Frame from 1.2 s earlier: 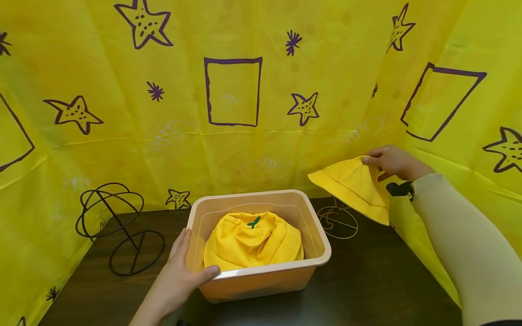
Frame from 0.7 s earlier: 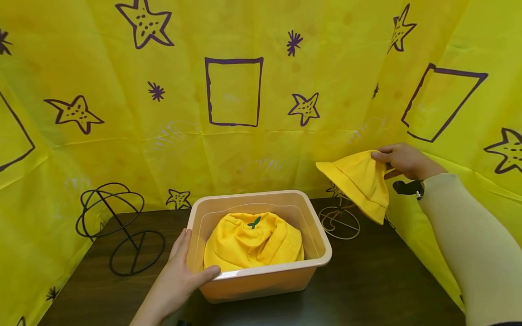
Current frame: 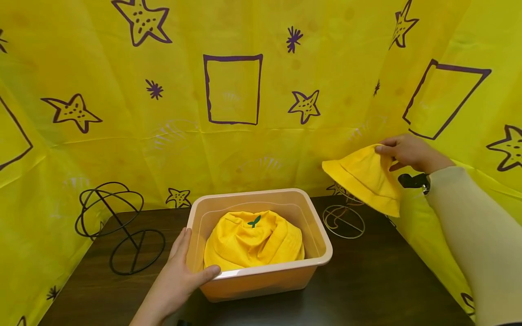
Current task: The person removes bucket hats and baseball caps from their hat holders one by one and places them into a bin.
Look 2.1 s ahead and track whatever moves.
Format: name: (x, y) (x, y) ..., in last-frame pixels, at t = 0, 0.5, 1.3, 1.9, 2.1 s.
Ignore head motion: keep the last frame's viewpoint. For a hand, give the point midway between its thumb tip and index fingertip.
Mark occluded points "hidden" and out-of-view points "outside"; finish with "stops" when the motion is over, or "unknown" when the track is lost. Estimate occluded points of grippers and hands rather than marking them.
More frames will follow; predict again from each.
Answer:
plain yellow bucket hat: (366, 177) (360, 169) (344, 157) (320, 137) (312, 126)
right hand: (374, 149) (365, 139) (347, 125) (334, 102) (334, 86)

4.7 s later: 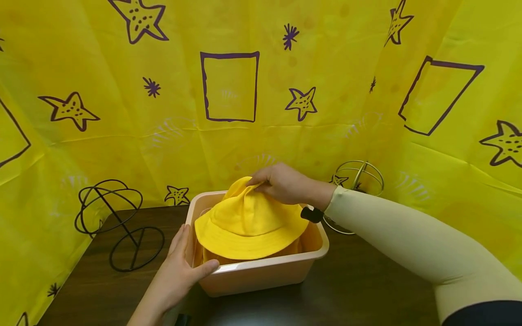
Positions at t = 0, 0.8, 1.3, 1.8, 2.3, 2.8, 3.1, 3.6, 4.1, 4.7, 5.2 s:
plain yellow bucket hat: (250, 221) (242, 228) (240, 230) (240, 234) stops
right hand: (247, 190) (246, 216) (235, 228) (232, 240) (234, 247) (236, 250) (237, 250) (241, 249) (239, 247) stops

